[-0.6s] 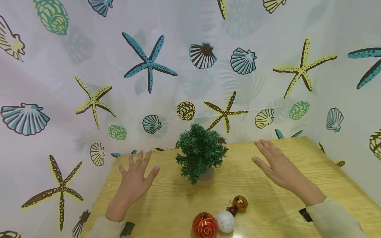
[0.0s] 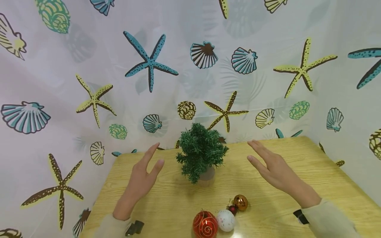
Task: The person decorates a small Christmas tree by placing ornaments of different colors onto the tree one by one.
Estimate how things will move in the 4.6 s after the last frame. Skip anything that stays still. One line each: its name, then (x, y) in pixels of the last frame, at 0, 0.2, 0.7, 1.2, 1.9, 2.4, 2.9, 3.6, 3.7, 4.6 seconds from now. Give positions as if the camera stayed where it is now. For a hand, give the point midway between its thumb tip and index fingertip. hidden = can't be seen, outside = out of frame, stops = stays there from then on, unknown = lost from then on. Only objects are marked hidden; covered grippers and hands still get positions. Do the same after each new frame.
gold ball ornament: (240, 203) (240, 203) (240, 203) (240, 203) (240, 203) (240, 203) (240, 201) (241, 201) (241, 200) (238, 180)
left hand: (164, 150) (167, 144) (179, 134) (184, 134) stops
right hand: (247, 148) (244, 151) (240, 158) (236, 168) (236, 184) (236, 191) (236, 194) (236, 195) (236, 194) (236, 178)

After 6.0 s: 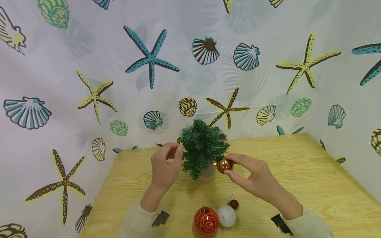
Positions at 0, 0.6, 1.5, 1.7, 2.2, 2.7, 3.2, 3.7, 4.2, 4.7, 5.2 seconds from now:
gold ball ornament: (224, 165) (222, 163) (222, 170) (221, 171) (204, 172) (204, 172) (200, 171) (190, 162) (185, 153) (184, 154) (184, 157)
left hand: (184, 146) (211, 166) (208, 157) (209, 156) (211, 156) (209, 156) (202, 155) (187, 147) (181, 138) (180, 137) (182, 141)
right hand: (224, 163) (222, 162) (223, 169) (223, 169) (221, 168) (208, 160) (203, 158) (191, 148) (186, 139) (186, 140) (186, 144)

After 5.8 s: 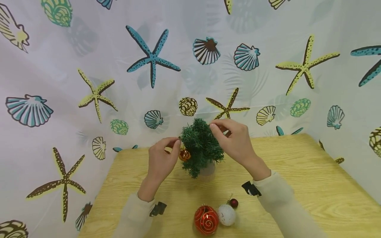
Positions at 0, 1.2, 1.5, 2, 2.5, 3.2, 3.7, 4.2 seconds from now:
small dark red ball ornament: (233, 203) (233, 203) (233, 203) (233, 203) (233, 203) (234, 202) (234, 201) (233, 195)
left hand: (182, 139) (194, 129) (195, 129) (193, 130) (194, 131) (194, 131) (193, 131) (188, 129)
right hand: (211, 126) (225, 161) (228, 171) (231, 188) (231, 194) (231, 199) (231, 199) (231, 193)

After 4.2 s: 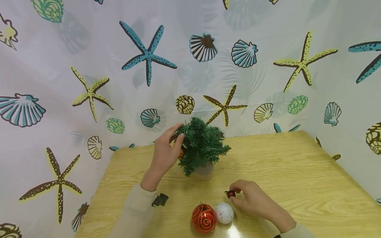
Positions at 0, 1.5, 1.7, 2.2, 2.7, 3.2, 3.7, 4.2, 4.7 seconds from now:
small dark red ball ornament: (231, 194) (220, 176) (218, 174) (215, 168) (213, 165) (213, 166) (210, 168) (206, 167) (205, 165)
left hand: (185, 128) (176, 128) (176, 131) (182, 136) (202, 155) (205, 157) (203, 152) stops
right hand: (228, 192) (219, 175) (217, 172) (215, 167) (213, 165) (212, 165) (211, 167) (210, 165) (205, 156)

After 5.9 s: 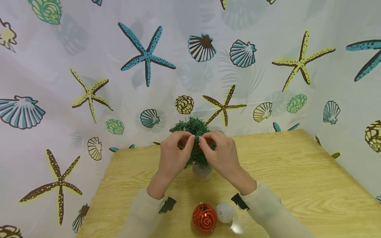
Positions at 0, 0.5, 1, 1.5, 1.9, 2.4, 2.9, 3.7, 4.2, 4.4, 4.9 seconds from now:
left hand: (195, 137) (195, 137) (196, 139) (197, 141) (198, 142) (198, 144) (198, 145) (191, 128) (197, 128) stops
right hand: (201, 139) (201, 140) (202, 142) (200, 143) (200, 146) (200, 148) (200, 149) (209, 151) (211, 154) (212, 154) (212, 164)

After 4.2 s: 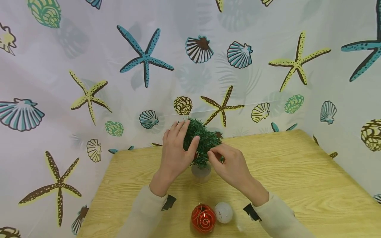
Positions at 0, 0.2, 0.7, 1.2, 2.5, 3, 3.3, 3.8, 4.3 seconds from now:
white speckled ball ornament: (223, 212) (223, 212) (223, 212) (223, 212) (224, 211) (224, 209) (223, 206) (223, 202) (222, 196)
left hand: (195, 128) (195, 128) (194, 129) (194, 129) (194, 129) (193, 129) (190, 129) (186, 127) (184, 126)
right hand: (209, 153) (210, 154) (210, 164) (215, 185) (218, 207) (218, 204) (218, 201) (217, 196) (217, 192)

